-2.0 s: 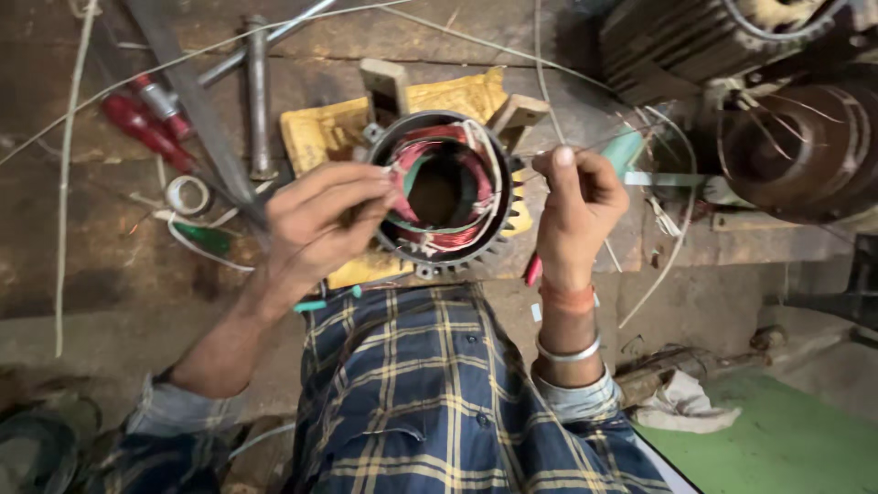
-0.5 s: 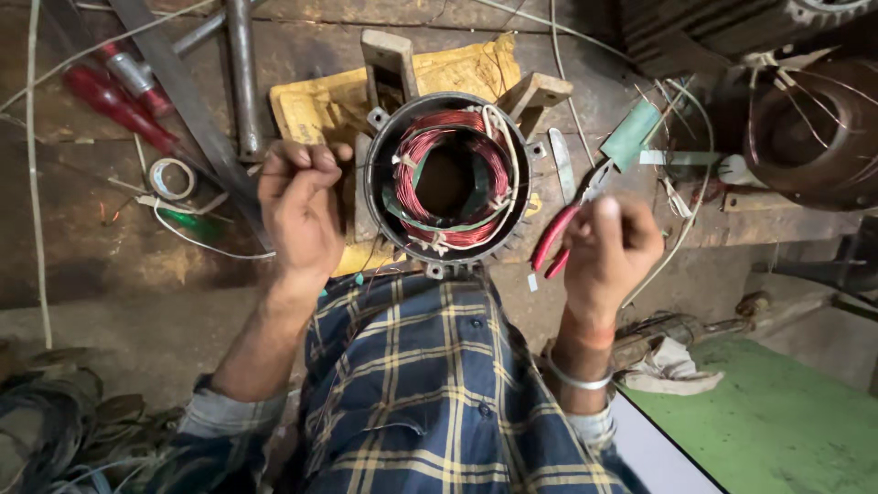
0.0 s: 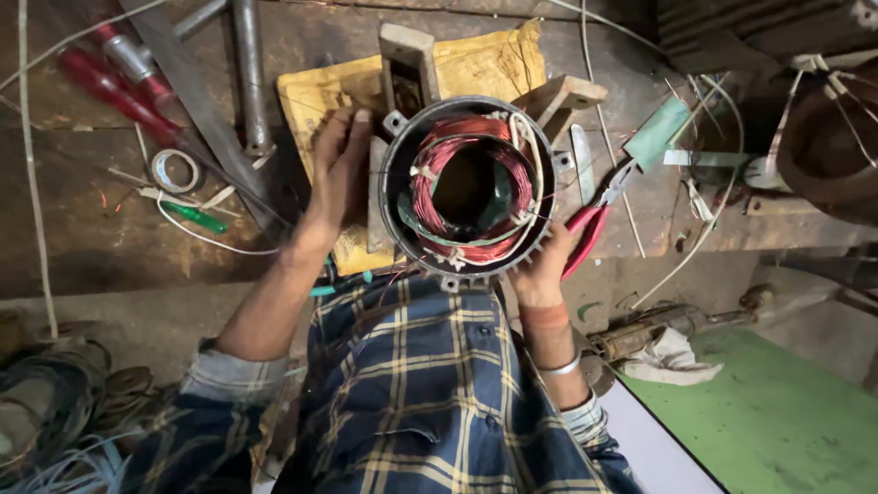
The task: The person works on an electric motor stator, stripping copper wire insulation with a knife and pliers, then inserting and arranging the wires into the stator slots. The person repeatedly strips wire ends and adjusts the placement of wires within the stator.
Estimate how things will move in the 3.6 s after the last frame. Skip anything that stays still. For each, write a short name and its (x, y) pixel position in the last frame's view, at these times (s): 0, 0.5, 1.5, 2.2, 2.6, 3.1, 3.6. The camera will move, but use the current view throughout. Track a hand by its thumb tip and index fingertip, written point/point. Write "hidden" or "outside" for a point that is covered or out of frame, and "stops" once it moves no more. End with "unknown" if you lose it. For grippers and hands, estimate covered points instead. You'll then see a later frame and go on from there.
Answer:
motor stator with copper windings: (466, 188) (466, 188) (466, 188) (495, 186) (491, 190) (498, 171) (498, 171)
yellow padded sheet: (409, 137) (409, 137) (409, 137) (404, 131) (431, 118) stops
left hand: (369, 102)/(386, 111) (338, 211)/(321, 233) (373, 215)/(413, 189) (476, 256)/(491, 222) (477, 256)/(483, 224) (509, 273)/(531, 240) (519, 276)/(525, 253)
right hand: (546, 205)/(529, 201) (626, 227)/(604, 251) (538, 259)/(557, 210) (564, 198)/(574, 127) (616, 245)/(634, 233) (587, 270)/(595, 260) (547, 306)/(529, 289)

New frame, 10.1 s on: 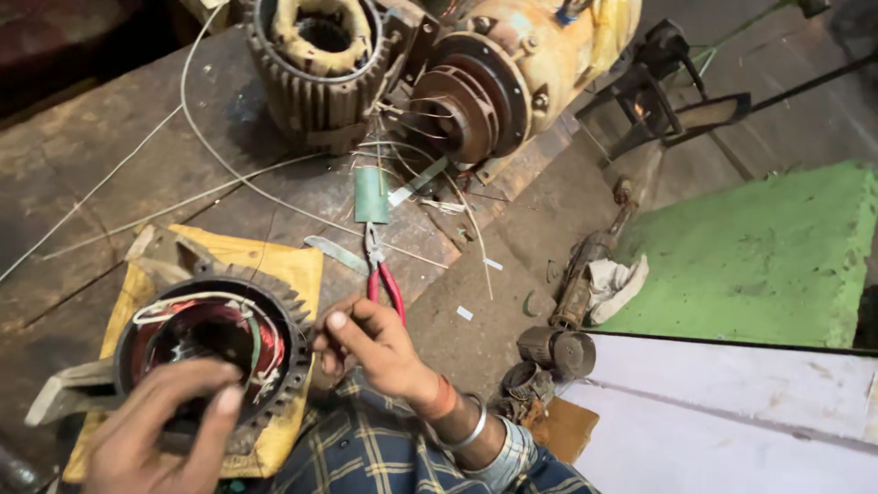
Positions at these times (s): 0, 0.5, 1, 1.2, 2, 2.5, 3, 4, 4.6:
left hand: (233, 393)/(231, 375) (277, 410)/(271, 387) (270, 431)/(279, 407) outside/(235, 482) (241, 486)/(239, 472) outside (258, 491)/(275, 476) (270, 486)/(291, 472) (272, 485)/(288, 481)
right hand: (336, 320)/(323, 328) (335, 333)/(333, 323) (376, 300)/(367, 300) (398, 301)/(398, 294) (445, 205)/(450, 200) (444, 236)/(452, 228) (359, 146)/(343, 137) (373, 142)/(374, 127) (358, 148)/(350, 131)

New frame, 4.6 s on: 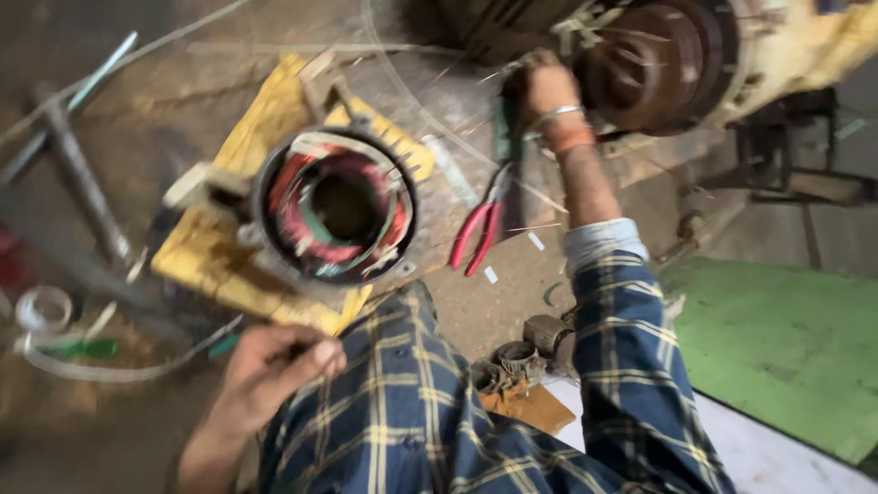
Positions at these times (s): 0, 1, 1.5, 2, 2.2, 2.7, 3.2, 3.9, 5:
short white insulation sleeve: hidden hidden hidden hidden (571, 91) (466, 282) (357, 289) (347, 289) (365, 316)
small bent blue wire: hidden (510, 244) (462, 176) stops
left hand: (318, 358)/(330, 360) (296, 352)/(308, 353) (313, 353)/(324, 355) (333, 352)/(349, 351) (343, 344)/(364, 341) (357, 345)/(381, 337) (371, 349)/(386, 351) (372, 350)/(391, 354) (338, 341)/(326, 309)
right hand: (509, 64)/(509, 43) (532, 255)/(530, 243) (538, 99)/(545, 91) (525, 49)/(535, 19) (562, 62)/(563, 66) (477, 300)/(469, 306) (373, 311)/(377, 298) (383, 309)/(386, 305) (400, 357)/(424, 309)

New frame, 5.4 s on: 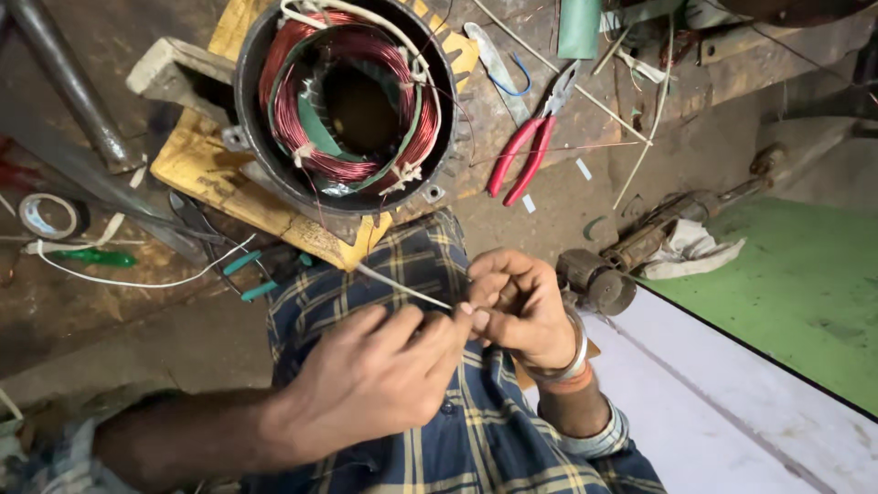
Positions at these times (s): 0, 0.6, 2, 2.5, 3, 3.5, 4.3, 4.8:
flat steel knife blade: (498, 71) (498, 71) (482, 173) (474, 195) (484, 128) (487, 139) stops
red-handled pliers: (532, 137) (536, 128) (594, 90) stops
short white insulation sleeve: (407, 290) (481, 197) hidden hidden hidden (466, 339) (559, 235) (586, 238)
left hand: (430, 363)/(451, 315) (473, 226)/(464, 202) (474, 169)/(478, 145) (470, 168)/(473, 144) (500, 306)/(502, 287) (456, 380)/(452, 349) (425, 309)/(438, 282) (471, 277)/(486, 257)
right hand: (481, 318)/(475, 277) (477, 165)/(528, 147) (476, 212)/(488, 174) (470, 217)/(481, 179) (500, 168)/(518, 152) (483, 344)/(475, 329) (507, 256)/(499, 242) (563, 260)/(565, 229)

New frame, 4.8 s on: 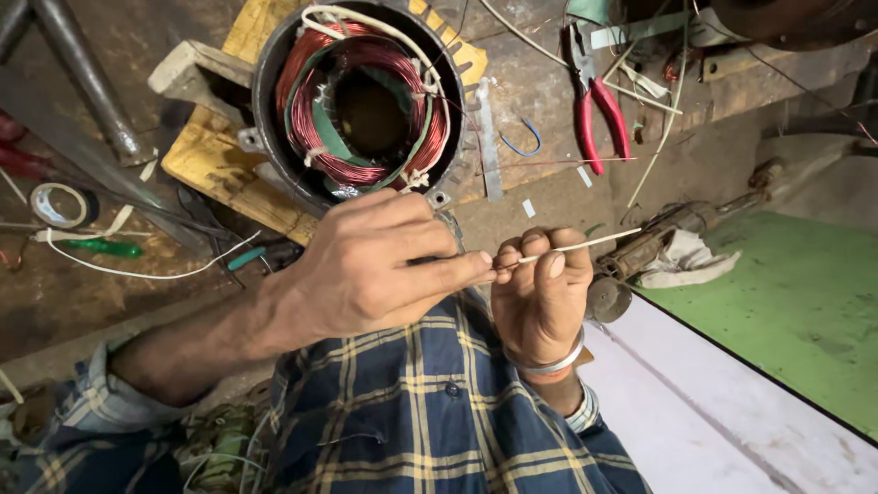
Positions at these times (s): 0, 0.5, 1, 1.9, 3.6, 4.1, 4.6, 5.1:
short white insulation sleeve: (579, 246) (585, 246) (596, 238) (575, 277) hidden (407, 237) (421, 222) (454, 189)
left hand: (468, 279)/(483, 260) (468, 280)/(482, 264) (461, 282)/(481, 267) (448, 282)/(475, 262) (271, 200)/(302, 181) (387, 255)/(399, 242) (359, 213)/(373, 201) (93, 198)/(78, 185)
right hand: (556, 266)/(559, 236) (562, 263)/(563, 239) (562, 260)/(559, 238) (501, 275)/(521, 264) (321, 247)/(324, 222) (471, 313)/(478, 296) (507, 297)/(514, 294) (570, 204)/(560, 222)

